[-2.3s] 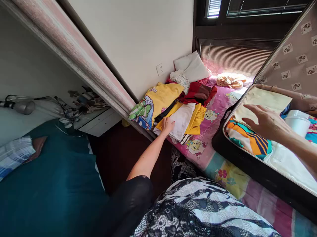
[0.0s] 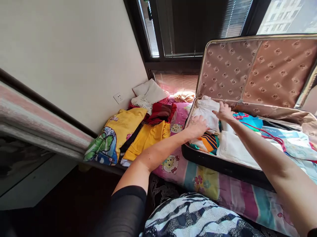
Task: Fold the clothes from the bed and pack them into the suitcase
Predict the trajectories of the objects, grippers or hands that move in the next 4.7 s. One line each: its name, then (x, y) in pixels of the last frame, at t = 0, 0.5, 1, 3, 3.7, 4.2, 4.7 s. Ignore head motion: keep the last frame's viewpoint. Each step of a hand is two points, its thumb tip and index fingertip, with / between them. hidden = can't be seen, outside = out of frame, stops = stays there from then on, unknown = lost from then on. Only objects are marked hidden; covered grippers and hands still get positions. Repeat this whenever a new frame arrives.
yellow garment: (153, 138) (153, 138) (155, 139) (167, 135) outside (303, 124) (289, 127)
left hand: (209, 128)/(207, 122) (206, 138)/(209, 129) (141, 144)/(139, 141) unknown
right hand: (211, 112)/(218, 105) (198, 116)/(199, 112) (195, 111)/(199, 103) (175, 120)/(164, 123) outside (301, 111)/(293, 111) (286, 122)/(296, 113)

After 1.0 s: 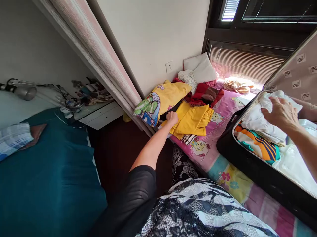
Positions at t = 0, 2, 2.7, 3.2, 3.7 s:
yellow garment: (192, 120) (269, 129) hidden outside outside
right hand: (259, 106)/(268, 97) (244, 108)/(225, 107) outside outside outside

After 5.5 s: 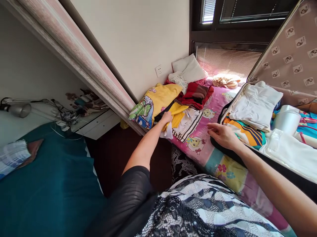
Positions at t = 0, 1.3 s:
right hand: (208, 131)/(203, 127) (186, 127)/(187, 123)

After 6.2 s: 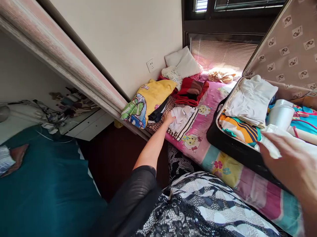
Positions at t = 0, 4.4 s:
small white printed garment: (181, 117) outside
black and white striped garment: (184, 128) (175, 129)
left hand: (178, 118)/(171, 112) (164, 127)/(165, 119)
right hand: (255, 142)/(249, 129) (189, 149)/(189, 131)

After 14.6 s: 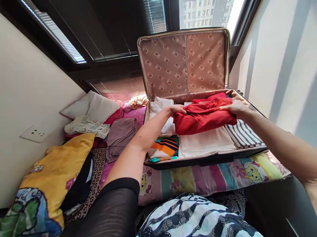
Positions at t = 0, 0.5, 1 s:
red folded garment: (204, 117) (214, 116) (205, 138)
left hand: (186, 116)/(190, 113) (195, 115)/(197, 111) (187, 136)/(188, 123)
right hand: (217, 109)/(220, 105) (228, 108)/(231, 101) (222, 130)/(227, 123)

